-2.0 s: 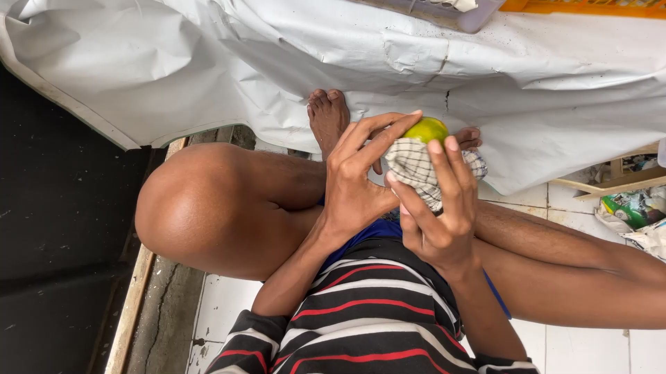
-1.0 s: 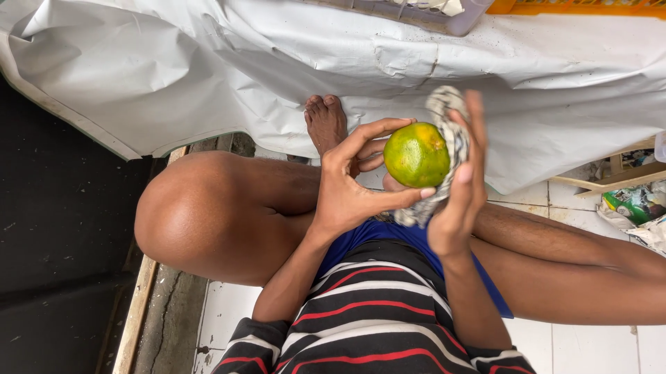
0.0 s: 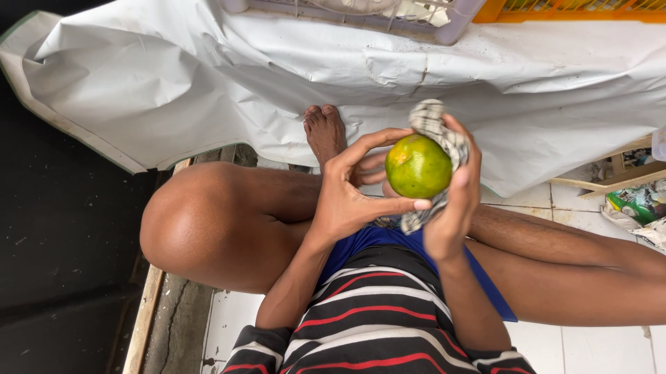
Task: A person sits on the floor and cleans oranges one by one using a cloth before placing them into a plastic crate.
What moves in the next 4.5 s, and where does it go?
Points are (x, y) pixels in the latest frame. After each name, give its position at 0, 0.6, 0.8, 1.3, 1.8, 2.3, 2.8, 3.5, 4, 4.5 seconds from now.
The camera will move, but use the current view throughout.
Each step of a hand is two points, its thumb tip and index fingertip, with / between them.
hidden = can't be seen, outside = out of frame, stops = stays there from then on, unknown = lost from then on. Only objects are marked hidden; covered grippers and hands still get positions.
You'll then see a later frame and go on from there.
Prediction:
checkered cloth: (445, 156) (432, 176) (415, 175) (426, 151) (413, 158) (426, 151) (439, 158) (439, 151) (413, 215) (402, 224)
large green orange: (418, 166) (404, 152) (409, 154) (408, 164) (408, 164) (407, 164) (414, 172) (415, 162) (416, 166) (412, 160)
left hand: (428, 208)/(409, 132) (417, 185)/(391, 111) (420, 192)/(413, 126) (418, 199)/(405, 128) (415, 201)/(396, 149) (422, 197)/(403, 129) (425, 206)/(414, 139) (423, 196)/(408, 129) (425, 196)/(405, 133) (417, 206)/(404, 130)
right hand: (459, 167)/(446, 118) (437, 198)/(447, 144) (413, 218)/(399, 162) (418, 187)/(409, 143) (400, 186)/(387, 153) (420, 186)/(408, 148) (435, 197)/(425, 147) (463, 151)/(441, 109) (453, 165)/(423, 148) (439, 157)/(407, 146)

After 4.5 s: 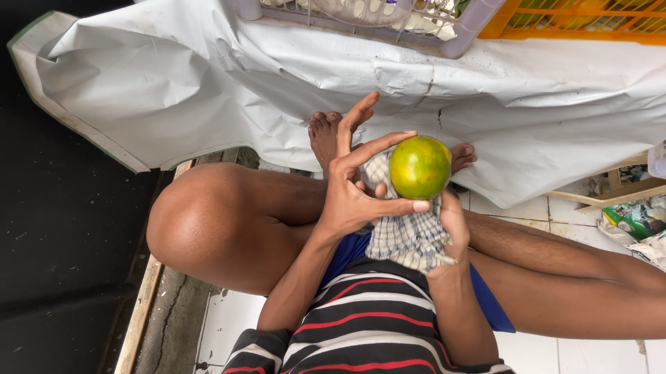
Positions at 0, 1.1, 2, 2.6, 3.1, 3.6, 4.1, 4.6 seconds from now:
checkered cloth: (408, 231) (449, 187) (438, 170) (443, 163) (430, 199) (463, 201) (466, 182) (466, 178)
large green orange: (419, 167) (431, 169) (414, 160) (414, 163) (404, 151) (415, 159) (416, 160) (423, 159)
left hand: (423, 213)/(413, 138) (427, 206)/(427, 147) (416, 178)/(386, 112) (418, 187)/(375, 104) (414, 178)/(348, 96) (416, 191)/(369, 103) (419, 194)/(370, 104) (422, 195)/(386, 109)
right hand: (446, 166)/(414, 154) (473, 168)/(451, 130) (442, 183)/(446, 142) (438, 179)/(446, 136) (429, 203)/(436, 170) (436, 198)/(466, 129) (425, 201)/(433, 131) (430, 196)/(434, 132)

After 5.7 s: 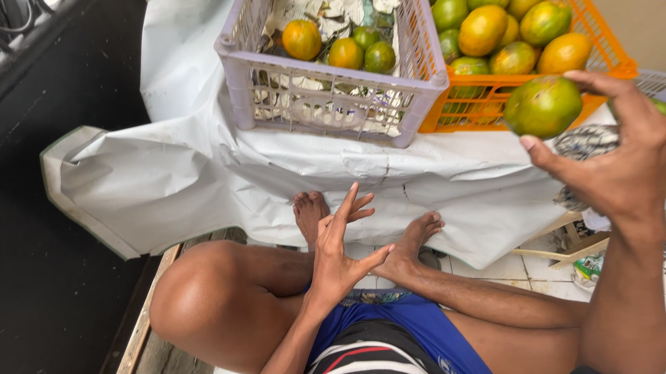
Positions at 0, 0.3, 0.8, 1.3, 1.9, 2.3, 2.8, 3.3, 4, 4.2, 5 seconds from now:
checkered cloth: (585, 151) (652, 72) (632, 12) (603, 21) (642, 36) outside outside (589, 90) (435, 245) (421, 262) (386, 256)
large green orange: (543, 107) (626, 19) outside (590, 13) (597, 10) (597, 10) (597, 10) (597, 10) hidden hidden hidden
yellow-green orange: (346, 54) (346, 54) (346, 54) (346, 54) (346, 54) (346, 54) (354, 60) outside (375, 219) (368, 246) (354, 248)
left hand: (395, 254)/(357, 186) (393, 254)/(355, 186) (391, 252)/(355, 184) (394, 240)/(359, 173) (373, 18)/outside (358, 57)/(343, 47) (350, 84)/(341, 63) outside (384, 257)/(379, 197) (381, 282)/(372, 215) (375, 279)/(365, 223)
right hand: (532, 143)/(576, 76) (605, 60)/outside (599, 25)/outside (581, 45)/outside (586, 46)/outside outside (626, 20)/outside (573, 77)/(579, 41) (451, 247)/(462, 224) (433, 247)/(445, 240) (386, 271)/(396, 253)

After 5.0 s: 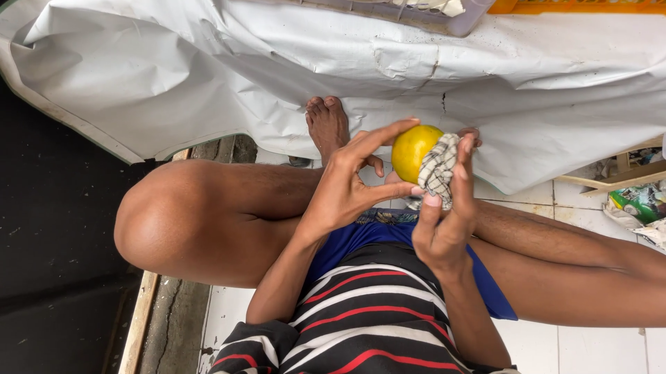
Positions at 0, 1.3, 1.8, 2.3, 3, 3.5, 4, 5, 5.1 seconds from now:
checkered cloth: (438, 169) (441, 139) (432, 137) (456, 145) (484, 178) (463, 141) (454, 132) (454, 140) (439, 142)
yellow-green orange: (418, 154) (417, 136) (407, 136) (425, 146) (442, 170) (424, 144) (421, 148) (407, 137) (394, 126)
left hand: (418, 197)/(414, 125) (422, 190)/(418, 112) (412, 181)/(406, 105) (417, 180)/(417, 106) (424, 184)/(438, 127) (418, 181)/(409, 110) (421, 187)/(409, 113) (423, 174)/(407, 98) (415, 163)/(394, 89)
right hand: (433, 189)/(458, 166) (463, 142)/(444, 103) (448, 131)/(425, 98) (424, 159)/(464, 102) (445, 206)/(508, 168) (427, 176)/(483, 129) (484, 164)/(452, 107) (501, 121)/(434, 77) (459, 170)/(443, 82)

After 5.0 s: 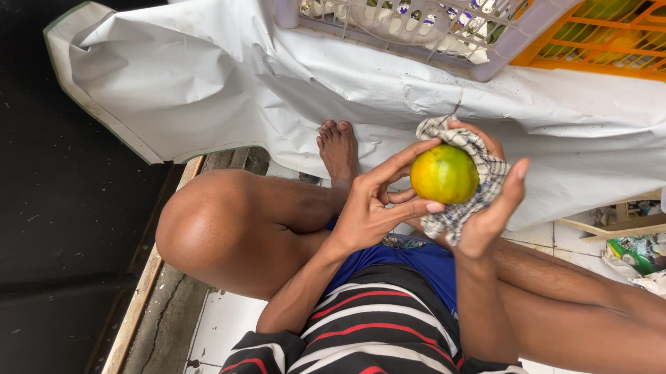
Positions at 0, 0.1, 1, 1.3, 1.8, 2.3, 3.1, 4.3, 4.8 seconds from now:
checkered cloth: (479, 179) (466, 180) (461, 153) (452, 185) (469, 144) (453, 199) (435, 237) (478, 219) (472, 210)
yellow-green orange: (444, 175) (436, 165) (440, 185) (433, 186) (450, 172) (435, 212) (439, 195) (440, 164) (445, 168)
left hand: (447, 207)/(437, 138) (441, 196)/(426, 128) (437, 200)/(436, 143) (441, 211)/(442, 154) (447, 206)/(431, 136) (444, 242)/(447, 167) (428, 228)/(441, 175) (445, 207)/(428, 140) (433, 197)/(425, 134)
right hand: (524, 167)/(462, 121) (486, 207)/(472, 127) (458, 185)/(461, 148) (433, 226)/(436, 192) (494, 172)/(473, 126) (446, 245)/(439, 203) (455, 181)/(447, 159) (423, 207)/(485, 150) (421, 192)/(473, 147)

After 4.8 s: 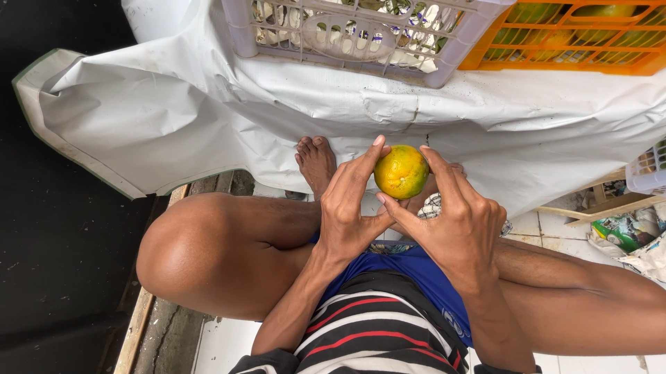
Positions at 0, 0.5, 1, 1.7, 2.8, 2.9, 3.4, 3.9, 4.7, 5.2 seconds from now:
checkered cloth: (435, 208) (457, 207) (572, 127) outside outside outside outside outside outside outside
yellow-green orange: (401, 171) (428, 166) (539, 63) outside outside outside outside stops
left hand: (400, 199)/(380, 142) (409, 204)/(390, 150) (414, 193)/(395, 139) (405, 191)/(380, 136) (347, 161)/(345, 157) (347, 162)/(344, 157) (371, 178)/(346, 139) outside (416, 10)/outside outside
right hand: (388, 196)/(428, 149) (414, 193)/(451, 140) (508, 98)/(589, 18) outside outside outside outside outside outside outside

